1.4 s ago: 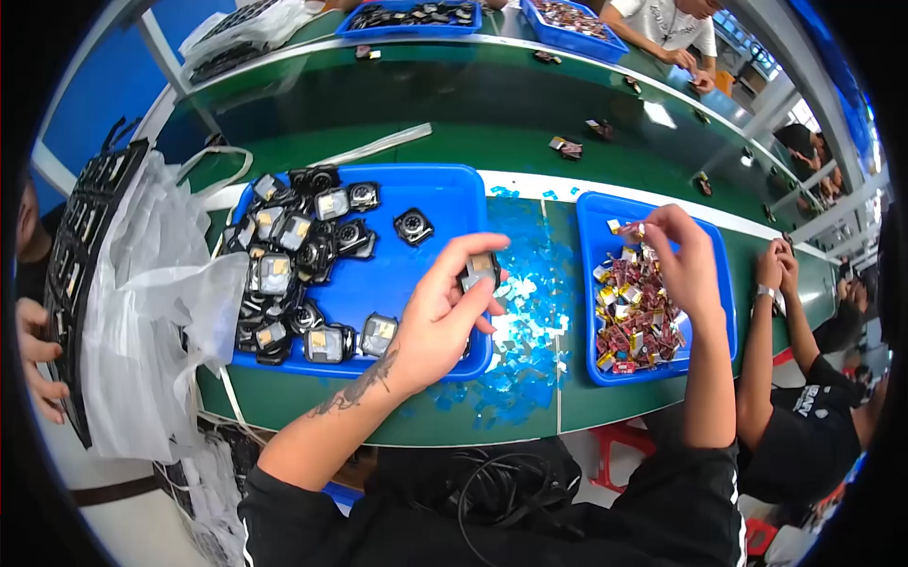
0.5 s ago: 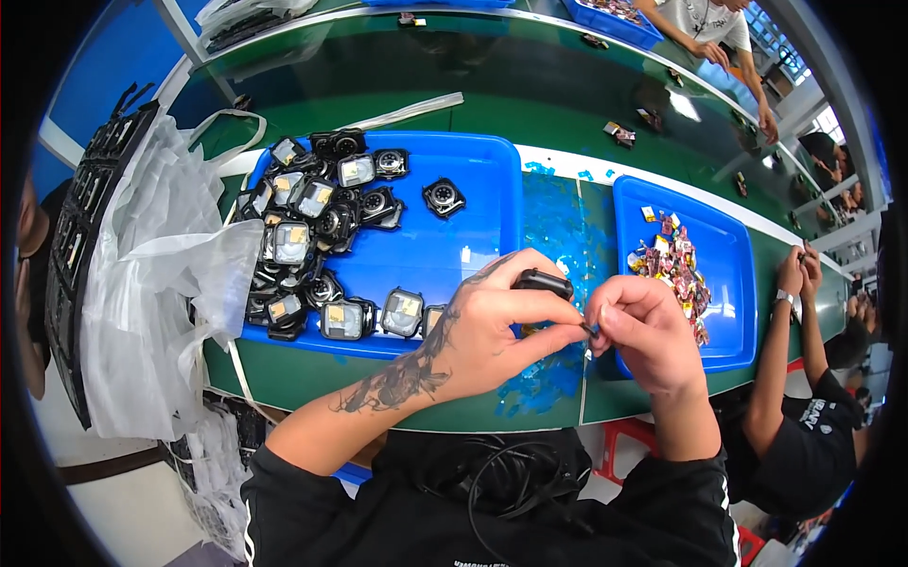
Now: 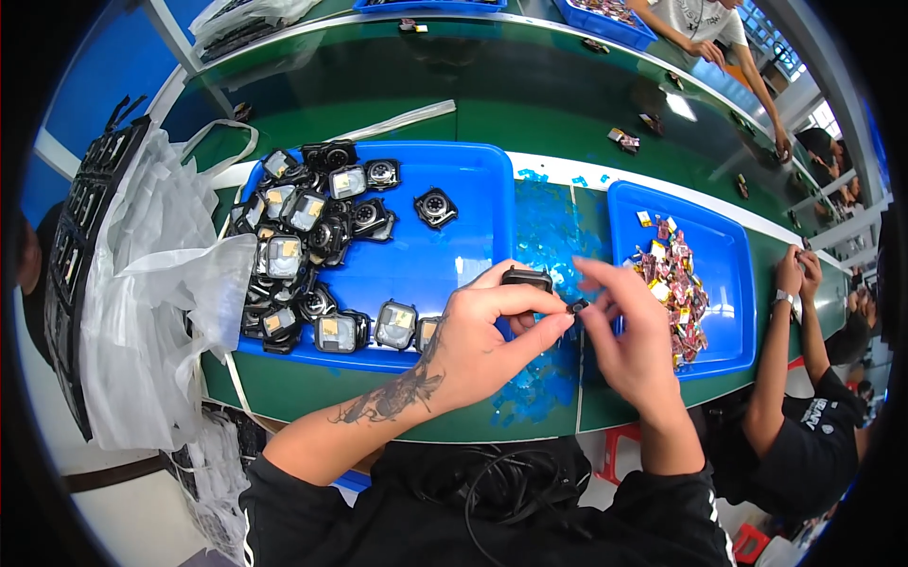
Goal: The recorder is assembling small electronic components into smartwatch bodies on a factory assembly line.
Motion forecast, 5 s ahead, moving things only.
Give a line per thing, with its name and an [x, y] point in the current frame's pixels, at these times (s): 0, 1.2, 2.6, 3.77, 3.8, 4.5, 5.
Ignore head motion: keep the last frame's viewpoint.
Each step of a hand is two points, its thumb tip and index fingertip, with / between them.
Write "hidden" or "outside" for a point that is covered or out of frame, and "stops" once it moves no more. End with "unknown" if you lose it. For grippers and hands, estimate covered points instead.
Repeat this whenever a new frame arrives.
black smartwatch body: [526, 281] [563, 275] [561, 297] [568, 310] [568, 309] [554, 293] [565, 248]
red circuit board with battery: [567, 310] [572, 306] [587, 347] [575, 329] [577, 328] [557, 322] [571, 258]
left hand: [562, 330]/[561, 316] [543, 315]/[560, 251] [537, 325]/[562, 310] [552, 332]/[584, 280] [553, 332]/[585, 281] [552, 311]/[562, 247] [520, 267]/[516, 203]
right hand: [591, 307]/[589, 282] [561, 300]/[565, 286] [588, 324]/[590, 315] [576, 320]/[607, 316] [576, 320]/[607, 317] [567, 311]/[597, 264] [590, 257]/[598, 212]

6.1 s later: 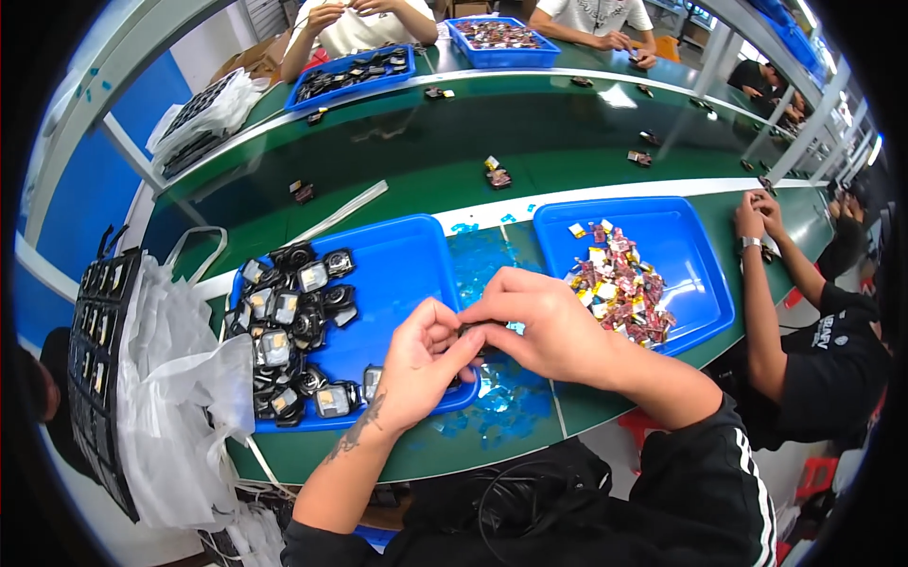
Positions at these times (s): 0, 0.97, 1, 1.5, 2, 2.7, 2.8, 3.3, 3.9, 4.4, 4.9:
black smartwatch body: [475, 337] [451, 319] [453, 319] [459, 320] [444, 324] [447, 324] [457, 336] [466, 316] [470, 320] [477, 332] [459, 316]
red circuit board with battery: hidden [577, 239] [577, 241] [487, 361] [452, 356] [437, 339] [447, 362] [416, 356] [463, 344] [461, 350] [467, 341]
left hand: [471, 337]/[466, 305] [459, 322]/[455, 302] [459, 321]/[455, 301] [508, 354]/[506, 326] [493, 341]/[496, 332] [494, 339]/[501, 337] [503, 348]/[511, 347] [476, 333]/[480, 279] [492, 346]/[493, 296] [490, 355]/[500, 303] [476, 334]/[467, 274]
right hand: [482, 331]/[467, 314] [591, 237]/[596, 226] [591, 237]/[595, 227] [536, 319]/[522, 301] [529, 309]/[524, 293] [530, 331]/[520, 312] [523, 334]/[508, 309] [550, 327]/[557, 318] [499, 335]/[494, 326] [507, 335]/[523, 328] [518, 342]/[520, 324]

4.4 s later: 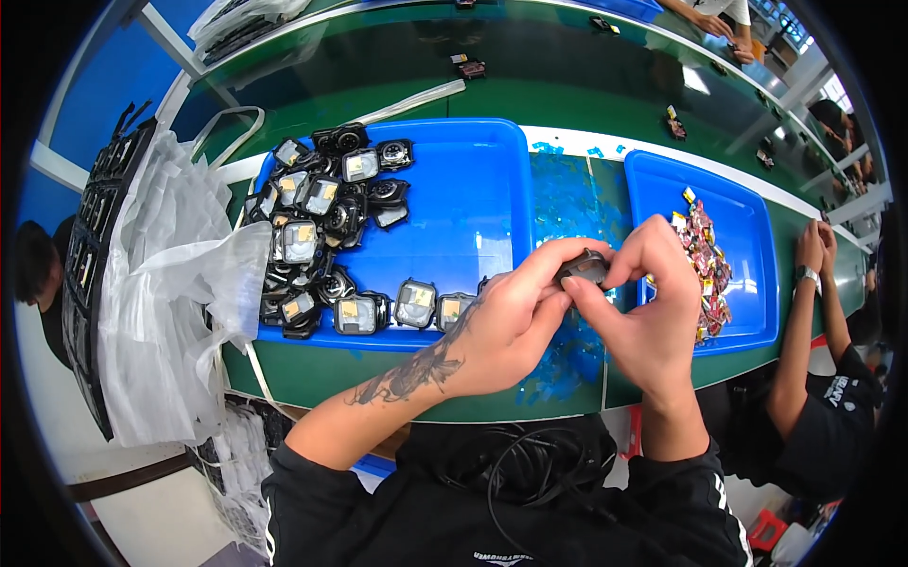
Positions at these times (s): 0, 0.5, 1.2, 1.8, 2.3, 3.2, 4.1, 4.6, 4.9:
black smartwatch body: [582, 269] [566, 243] [584, 278] [573, 267] [631, 100] [692, 106] stops
black smartwatch body: [360, 164] [360, 164] [360, 164] [360, 164] [383, 173] [498, 220] [550, 253] [536, 262] [529, 266]
red circuit board with battery: [585, 289] [587, 278] [600, 294] [570, 277] [622, 93] [690, 97] stops
red circuit board with battery: hidden hidden hidden hidden hidden [690, 209] [661, 267] [600, 281] [593, 281]
left hand: [562, 299]/[587, 242] [559, 271]/[563, 197] [575, 310]/[592, 273] [568, 296]/[573, 221] [412, 219]/[411, 190] [476, 205]/[494, 198] [555, 265]/[563, 211] [575, 299]/[581, 271] [573, 295]/[570, 276]
right hand: [587, 281]/[611, 278] [596, 292]/[604, 273] [594, 294]/[606, 280] [577, 285]/[591, 240] [617, 111]/[633, 90] [703, 219]/[699, 209] [672, 263]/[668, 240] [616, 260]/[601, 236] [604, 271]/[593, 238]

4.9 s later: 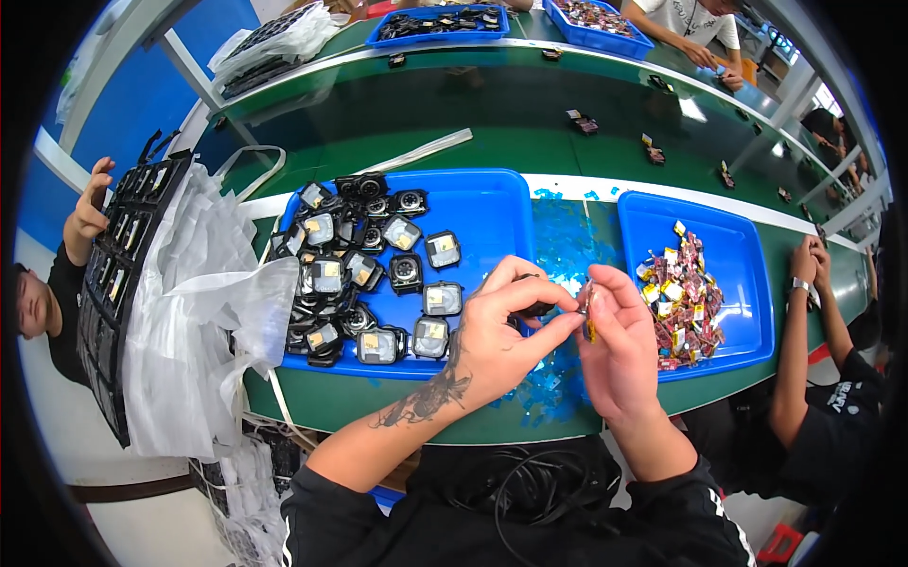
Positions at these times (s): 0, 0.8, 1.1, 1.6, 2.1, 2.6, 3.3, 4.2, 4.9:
black smartwatch body: [531, 301] [527, 296] [532, 302] [532, 318] [535, 322] [535, 320] [550, 287] [583, 289] [593, 293]
red circuit board with battery: [587, 312] [564, 314] [576, 312] [587, 315] [582, 328] [584, 311] [613, 326] [577, 332] [585, 335]
left hand: [570, 325]/[567, 309] [554, 299]/[555, 294] [565, 307]/[566, 297] [569, 329]/[576, 306] [573, 333]/[579, 315] [575, 329]/[575, 313] [553, 300]/[550, 251] [572, 321]/[579, 279] [571, 322]/[584, 279]
right hand: [596, 302]/[587, 274] [589, 333]/[591, 305] [567, 330]/[576, 311] [579, 327]/[582, 310] [571, 345]/[576, 325] [596, 305]/[603, 302] [644, 310]/[649, 299] [588, 311]/[592, 304] [595, 305]/[620, 291]

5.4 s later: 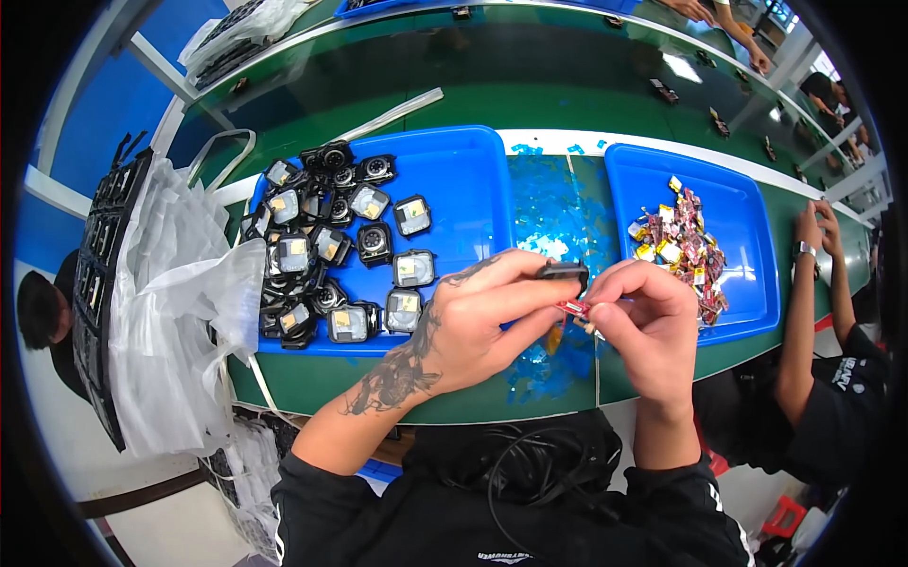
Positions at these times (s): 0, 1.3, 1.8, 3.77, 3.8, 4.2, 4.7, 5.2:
black smartwatch body: [562, 275] [556, 267] [548, 137] [597, 102] stops
black smartwatch body: [413, 215] [413, 215] hidden [509, 238] [515, 242] [525, 257] [532, 263] [523, 259]
red circuit board with battery: [572, 312] [557, 299] [548, 153] [588, 102] stops
red circuit board with battery: hidden hidden hidden [679, 277] [668, 281] [585, 308] [585, 308] [566, 284]
left hand: [546, 304]/[570, 284] [553, 304]/[575, 269] [426, 212]/[411, 167] [548, 295]/[554, 255] [559, 306]/[566, 261] [570, 318]/[565, 290] [572, 313]/[565, 300] [560, 296]/[559, 289]
right hand: [587, 312]/[593, 298] [564, 300]/[590, 248] [568, 152]/[572, 116] [670, 248]/[681, 232] [654, 267]/[666, 248] [569, 287]/[579, 274] [578, 281]/[585, 275] [594, 291]/[606, 288]

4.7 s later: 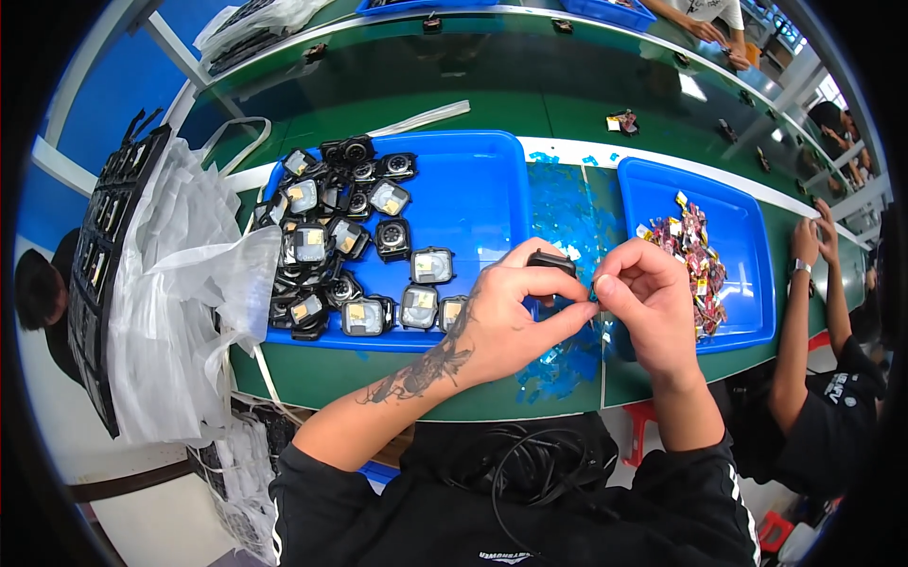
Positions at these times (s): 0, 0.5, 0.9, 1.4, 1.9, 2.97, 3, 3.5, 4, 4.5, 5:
black smartwatch body: [550, 266] [541, 262] [562, 286] [571, 263] [574, 264] [570, 271] [571, 272] [566, 289] [569, 279] [565, 274] [577, 111]
red circuit board with battery: [599, 312] [580, 289] [589, 307] [586, 289] [581, 288] [572, 324] [571, 325] [590, 297] [588, 278] [580, 272] [571, 100]
left hand: [585, 316]/[579, 304] [575, 299]/[573, 293] [580, 317]/[592, 305] [557, 291]/[575, 228] [565, 297]/[580, 245] [560, 301]/[587, 280] [560, 301]/[586, 281] [572, 322]/[572, 312] [573, 315]/[582, 255] [567, 300]/[571, 238] [420, 250]/[395, 213]
right hand: [594, 285]/[601, 280] [606, 297]/[618, 294] [608, 294]/[607, 279] [582, 285]/[583, 268] [581, 285]/[583, 278] [595, 317]/[595, 302] [595, 319]/[594, 304] [595, 325]/[605, 310] [589, 300]/[616, 272] [575, 295]/[592, 256] [570, 115]/[586, 101]

